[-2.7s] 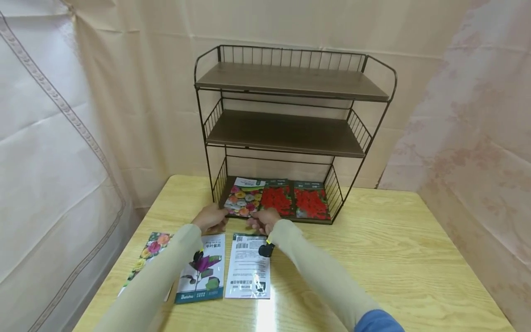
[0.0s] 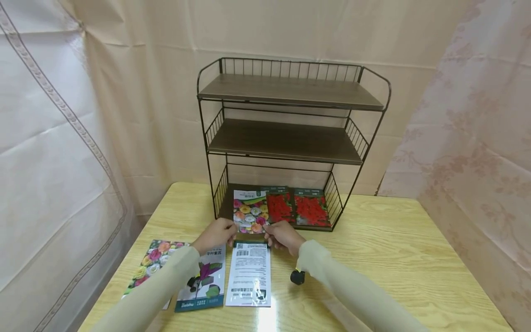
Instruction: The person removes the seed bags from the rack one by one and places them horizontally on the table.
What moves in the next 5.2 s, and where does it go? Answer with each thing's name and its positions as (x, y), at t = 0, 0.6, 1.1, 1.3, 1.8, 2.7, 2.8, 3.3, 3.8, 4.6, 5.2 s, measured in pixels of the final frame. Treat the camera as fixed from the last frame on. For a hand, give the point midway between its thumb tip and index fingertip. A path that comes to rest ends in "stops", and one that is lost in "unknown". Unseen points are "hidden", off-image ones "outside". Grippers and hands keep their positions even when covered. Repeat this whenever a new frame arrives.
multicolored flower seed packet: (251, 212) (256, 217) (260, 221) (262, 223) (265, 225) (269, 231) (270, 233) (274, 238) (278, 241) (284, 247) (286, 251)
left hand: (238, 232) (243, 238) (247, 243) (249, 245) (253, 249) (257, 258) (258, 259) (261, 264) (263, 268) (269, 276) (273, 280)
right hand: (265, 233) (272, 238) (276, 243) (278, 246) (282, 249) (287, 256) (288, 256) (291, 262) (295, 265) (301, 273) (304, 277)

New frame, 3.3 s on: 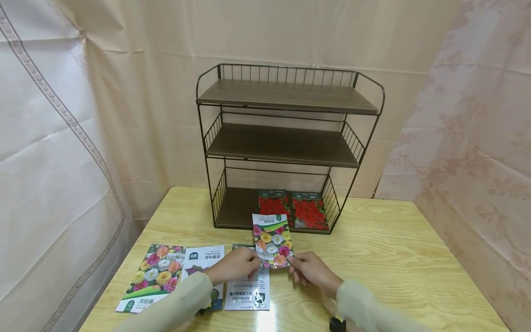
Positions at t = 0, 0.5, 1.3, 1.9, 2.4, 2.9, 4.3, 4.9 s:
multicolored flower seed packet: (272, 241) (276, 243) (282, 249) (285, 253) (289, 258) (293, 262) (296, 273) (295, 277)
left hand: (260, 266) (262, 271) (268, 279) (272, 283) (274, 288) (277, 292) (277, 303) (274, 306)
right hand: (289, 264) (293, 268) (299, 275) (303, 279) (307, 284) (311, 289) (314, 306) (319, 310)

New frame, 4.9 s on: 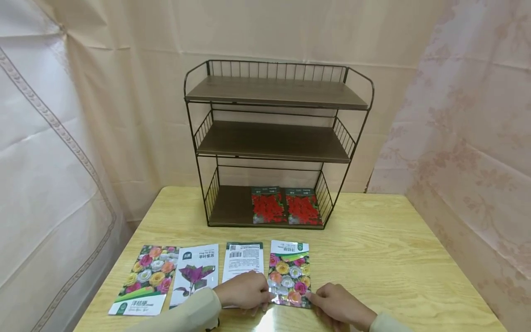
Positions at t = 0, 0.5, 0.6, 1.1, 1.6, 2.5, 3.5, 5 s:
left hand: (269, 303) (274, 288) (273, 281) (263, 253) (257, 231) (250, 224) (253, 227) (258, 229)
right hand: (313, 305) (314, 286) (313, 282) (310, 265) (304, 249) (292, 230) (283, 221) (285, 226)

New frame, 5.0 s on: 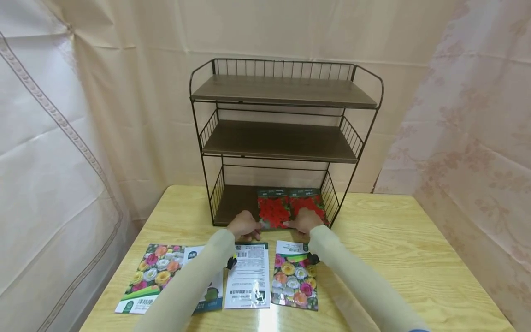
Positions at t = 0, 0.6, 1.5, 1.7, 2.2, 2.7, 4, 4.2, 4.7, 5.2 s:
red flower seed packet: (274, 208) (274, 207) (271, 205) (272, 207) (272, 209) (274, 213) (285, 228) (287, 230) (290, 234) (293, 238)
left hand: (263, 229) (265, 226) (264, 227) (263, 228) (264, 231) (265, 236) (277, 249) (278, 253) (283, 259) (286, 264)
right hand: (290, 227) (288, 221) (287, 222) (287, 223) (288, 227) (291, 230) (304, 244) (306, 248) (310, 254) (313, 258)

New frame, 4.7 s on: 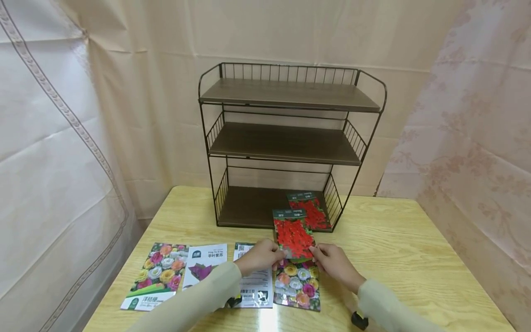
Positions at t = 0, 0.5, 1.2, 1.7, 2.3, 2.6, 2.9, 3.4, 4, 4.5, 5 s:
red flower seed packet: (294, 234) (296, 238) (304, 244) (310, 248) (318, 252) (321, 254) (323, 257) (331, 262) (337, 265) (341, 273) (343, 275)
left hand: (286, 259) (289, 264) (297, 269) (302, 273) (310, 280) (312, 284) (314, 290) (319, 294) (324, 296) (326, 303) (329, 307)
right hand: (313, 255) (316, 259) (322, 267) (328, 272) (337, 277) (340, 279) (343, 282) (349, 288) (357, 293) (363, 301) (366, 303)

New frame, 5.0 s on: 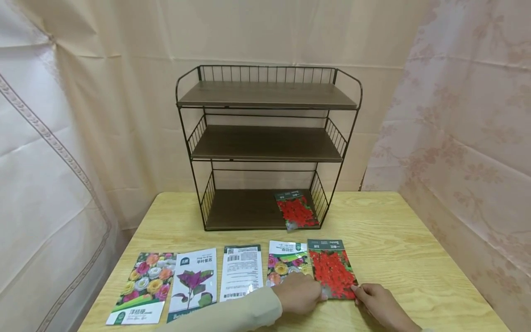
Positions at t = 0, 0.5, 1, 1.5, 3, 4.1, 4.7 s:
left hand: (320, 302) (318, 299) (319, 292) (306, 256) (288, 231) stops
right hand: (355, 295) (357, 294) (356, 288) (343, 255) (312, 232) (323, 232) (315, 230)

